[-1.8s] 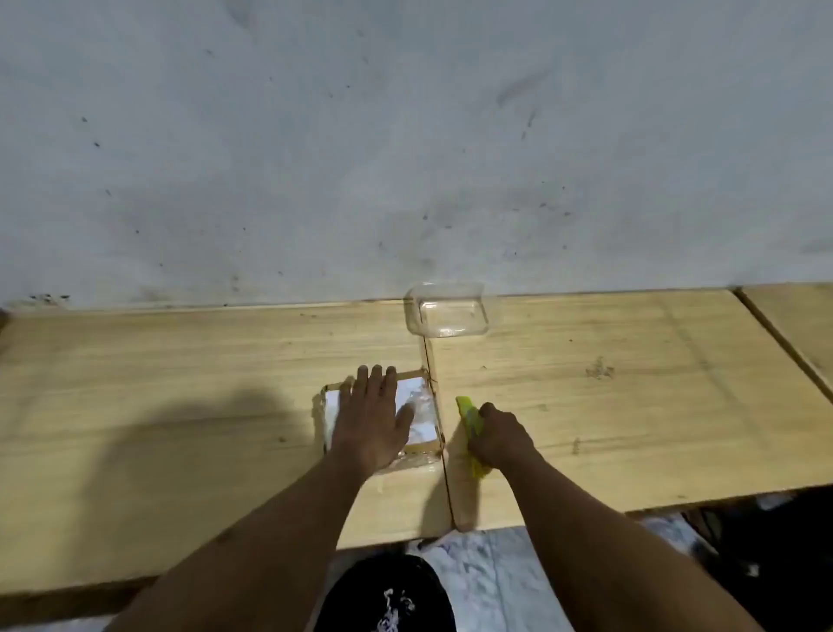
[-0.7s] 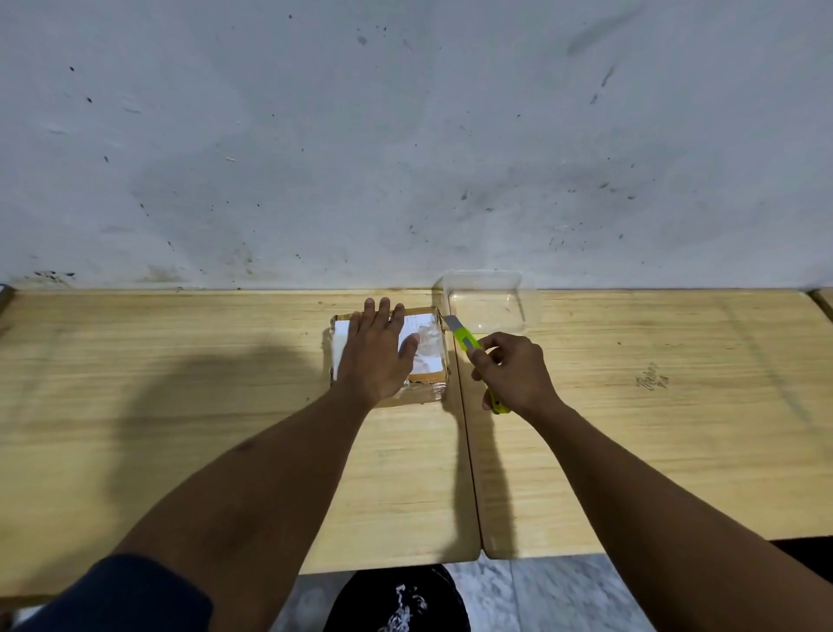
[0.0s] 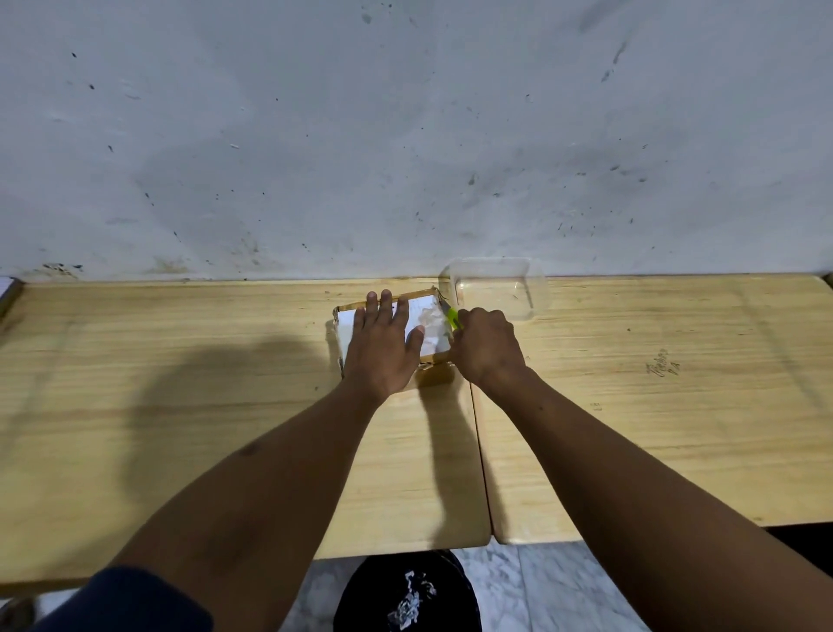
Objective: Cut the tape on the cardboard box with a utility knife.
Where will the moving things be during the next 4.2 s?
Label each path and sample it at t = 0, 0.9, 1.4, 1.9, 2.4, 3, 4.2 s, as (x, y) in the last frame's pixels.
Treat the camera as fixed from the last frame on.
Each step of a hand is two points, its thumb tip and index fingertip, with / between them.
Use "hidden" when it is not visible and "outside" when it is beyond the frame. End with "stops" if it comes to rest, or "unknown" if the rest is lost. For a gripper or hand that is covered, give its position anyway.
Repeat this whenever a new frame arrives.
yellow-green utility knife: (454, 322) (456, 326) (460, 335) (463, 349) (465, 366) (509, 364) (464, 346)
left hand: (416, 326)/(400, 295) (420, 323)/(407, 294) (420, 323)/(406, 294) (420, 323)/(406, 294) (420, 324)/(406, 295) (403, 350)/(413, 319) (419, 317)/(406, 288)
right hand: (458, 340)/(460, 335) (453, 352)/(459, 337) (471, 362)/(469, 353) (470, 375)/(470, 363) (471, 392)/(471, 379) (512, 359)/(505, 331) (461, 336)/(458, 309)

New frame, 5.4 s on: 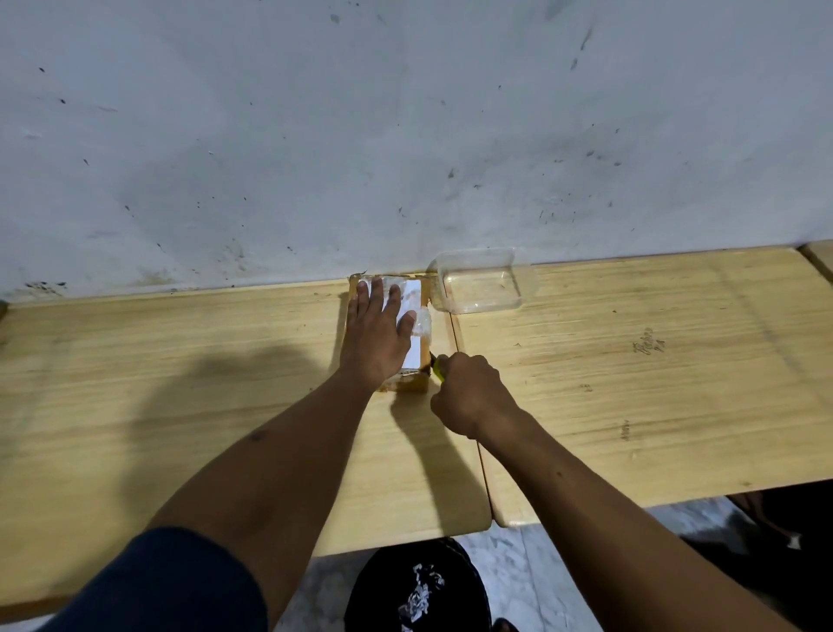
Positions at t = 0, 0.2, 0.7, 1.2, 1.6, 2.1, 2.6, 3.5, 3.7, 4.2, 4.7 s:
cardboard box with white label: (389, 331) (389, 330) (373, 332) (364, 359) (375, 351) (374, 350) (368, 345) (368, 345) (368, 346) (370, 355) (373, 359)
yellow-green utility knife: (441, 370) (472, 377) (483, 360) (474, 370) (467, 355) (455, 352) (447, 341) (441, 374) (454, 382) (516, 394) (522, 388)
left hand: (408, 311)/(394, 283) (408, 313)/(397, 284) (403, 337)/(387, 304) (393, 361)/(398, 323) (410, 331)/(388, 298) (408, 330)/(390, 298) (400, 326)/(383, 297) (402, 326)/(383, 293) (401, 326)/(384, 294) (403, 340)/(387, 305) (442, 357)/(392, 308)
right hand: (440, 394)/(438, 381) (458, 374)/(454, 355) (479, 347)/(472, 318) (473, 360)/(461, 328) (469, 348)/(457, 312) (456, 348)/(442, 313) (450, 344)/(438, 313) (448, 380)/(431, 344) (456, 380)/(435, 345) (509, 379)/(498, 365) (519, 392)/(513, 375)

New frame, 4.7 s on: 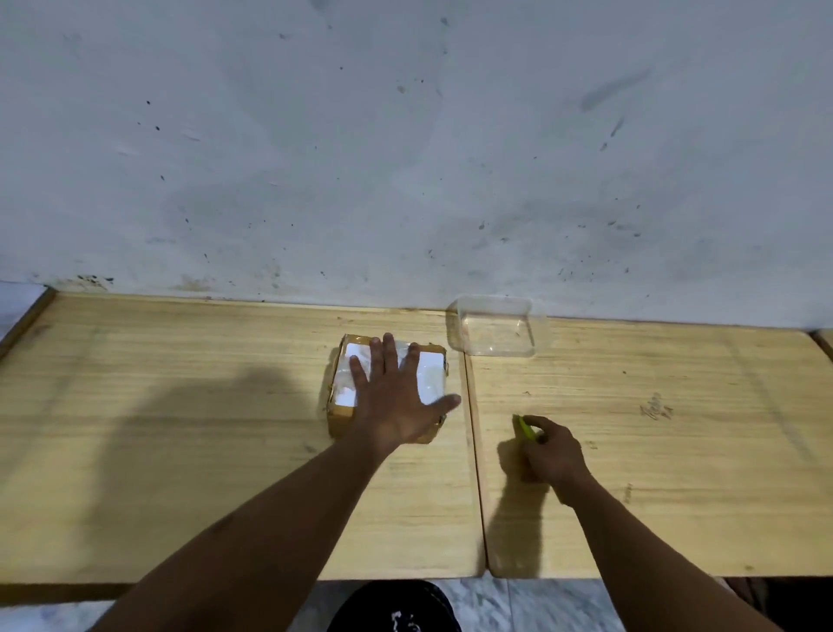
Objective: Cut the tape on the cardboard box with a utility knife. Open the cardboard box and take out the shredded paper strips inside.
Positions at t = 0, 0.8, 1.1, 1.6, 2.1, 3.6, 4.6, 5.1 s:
cardboard box with white label: (388, 387) (366, 377) (379, 378) (383, 377) (385, 373) (378, 336) (371, 344) (371, 344)
yellow-green utility knife: (528, 434) (536, 461) stops
bunch of shredded white paper strips: hidden hidden hidden hidden (374, 372) (357, 341) (388, 444) (385, 459)
left hand: (455, 394)/(411, 340) (334, 420)/(310, 357) (319, 376)/(331, 371) (314, 350)/(347, 356) (327, 344)/(333, 338) (330, 300)/(331, 286) (331, 442)/(322, 413) (340, 470)/(331, 427)
right hand: (524, 438)/(519, 421) (401, 420)/(394, 388) (366, 448)/(343, 416) (407, 406)/(420, 346) (431, 329)/(433, 328) (365, 359)/(359, 321) (392, 469)/(384, 409) (381, 492)/(384, 419)

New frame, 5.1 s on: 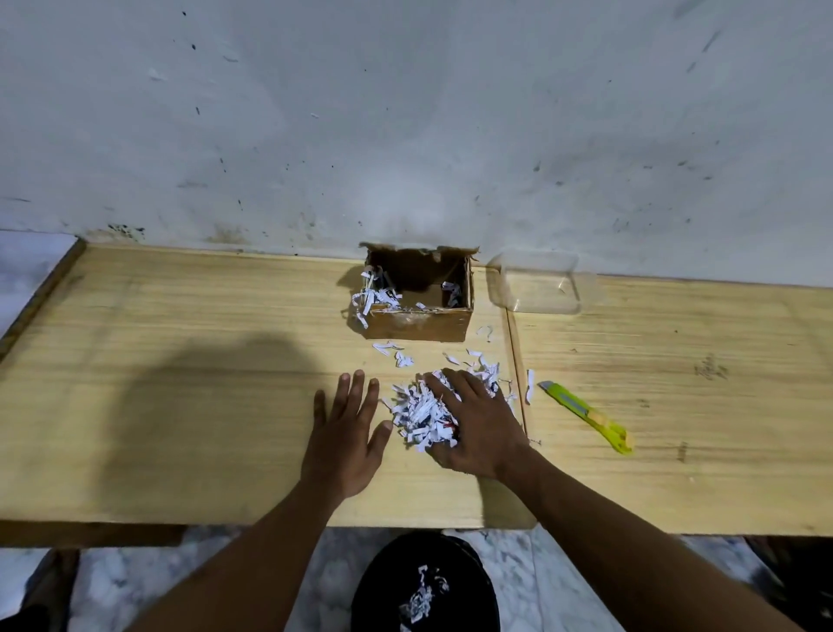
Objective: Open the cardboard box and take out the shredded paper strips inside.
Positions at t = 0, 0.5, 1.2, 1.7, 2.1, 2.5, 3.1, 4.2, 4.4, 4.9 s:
bundle of slim brown packs and teal tubes: hidden hidden (450, 411) (450, 411) (450, 411) (450, 411) (445, 408) (417, 392) (423, 372) (603, 343)
left hand: (385, 423)/(373, 382) (380, 403)/(377, 379) (383, 384)/(387, 373) (417, 403)/(408, 386) (408, 388)/(416, 366) (409, 379)/(409, 347) (378, 395)/(375, 366) (382, 393)/(380, 365) (385, 395)/(380, 366) (383, 394)/(376, 372)
right hand: (429, 445)/(430, 373) (461, 425)/(466, 355) (509, 399)/(501, 393) (509, 423)/(499, 423) (492, 396)/(475, 369) (503, 384)/(502, 377) (480, 446)/(464, 422) (420, 403)/(420, 378) (427, 383)/(425, 353) (605, 361)/(606, 338)

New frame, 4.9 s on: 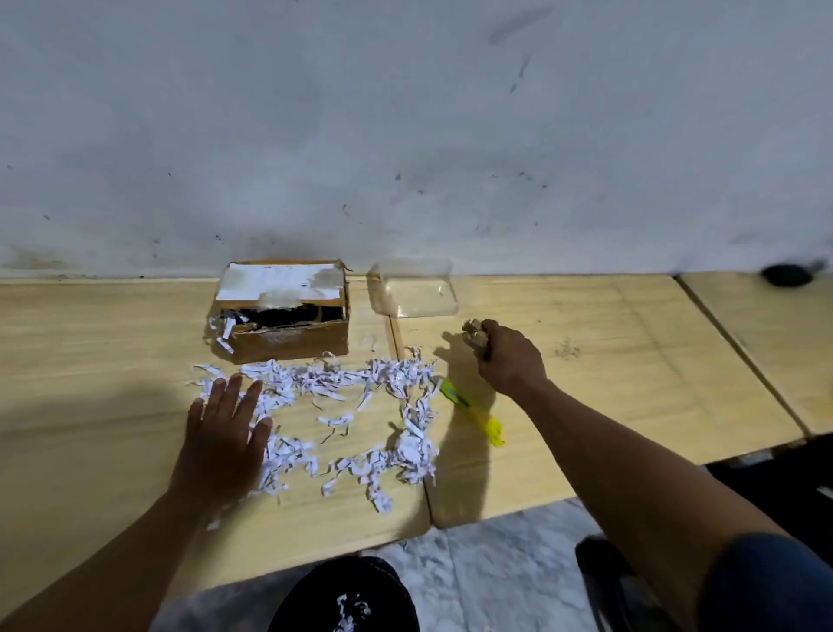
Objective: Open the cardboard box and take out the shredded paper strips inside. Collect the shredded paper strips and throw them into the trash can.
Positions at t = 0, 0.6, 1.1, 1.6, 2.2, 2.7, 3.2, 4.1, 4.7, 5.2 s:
yellow-green utility knife: (471, 410) (471, 410) (467, 404) (482, 386) stops
bunch of shredded white paper strips: (336, 421) (336, 421) (336, 421) (336, 421) (329, 427) (331, 431) (333, 432) (333, 415) (334, 409) (353, 492)
bundle of slim brown packs and teal tubes: (478, 339) (517, 361) (534, 372) stops
left hand: (260, 423)/(254, 399) (268, 420)/(258, 389) (264, 421)/(256, 396) (263, 411)/(260, 390) (237, 377)/(229, 352) (271, 394)/(271, 372) (261, 486)/(248, 381) (325, 478)/(315, 366) (317, 419)/(320, 386) (334, 517)/(336, 497)
right hand: (481, 356)/(480, 334) (498, 362)/(538, 341) (462, 412)/(461, 376) (483, 383)/(483, 371) (387, 358)/(388, 341) (359, 355)/(359, 345) (401, 458)/(402, 370) (331, 461)/(338, 359) (329, 419)/(327, 390) (345, 518)/(356, 502)

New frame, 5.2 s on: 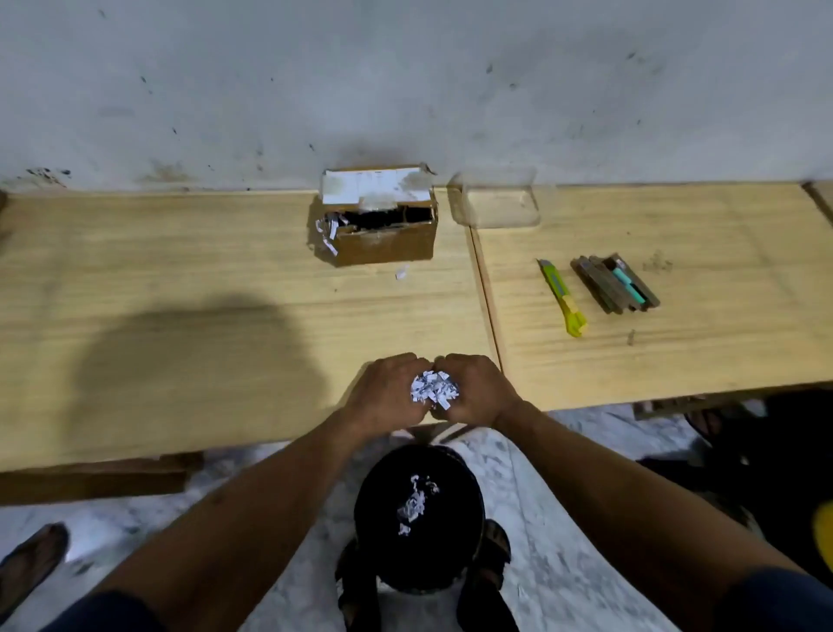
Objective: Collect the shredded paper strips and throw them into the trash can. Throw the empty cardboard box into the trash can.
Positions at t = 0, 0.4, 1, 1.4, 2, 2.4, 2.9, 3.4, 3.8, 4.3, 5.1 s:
bunch of shredded white paper strips: (433, 388) (446, 500) (429, 518) (423, 515) (413, 510) (413, 510) (413, 510) (413, 510) (413, 510) (413, 510) hidden
left hand: (427, 396)/(427, 381) (442, 531)/(438, 518) (440, 504)/(420, 500) (436, 508)/(423, 508) (353, 314)/(341, 296) (341, 320)/(322, 289) (341, 318)/(320, 285) (339, 331)/(324, 297) (400, 366)/(387, 328) (411, 371)/(394, 329) (349, 302)/(357, 302)
right hand: (436, 398)/(444, 387) (459, 526)/(456, 528) (437, 522)/(457, 491) (455, 509)/(451, 488) (452, 339)/(443, 312) (404, 284)/(402, 266) (381, 366)/(373, 365) (379, 384)/(379, 393) (436, 503)/(422, 504) (444, 539)/(435, 508) (457, 382)/(445, 387)

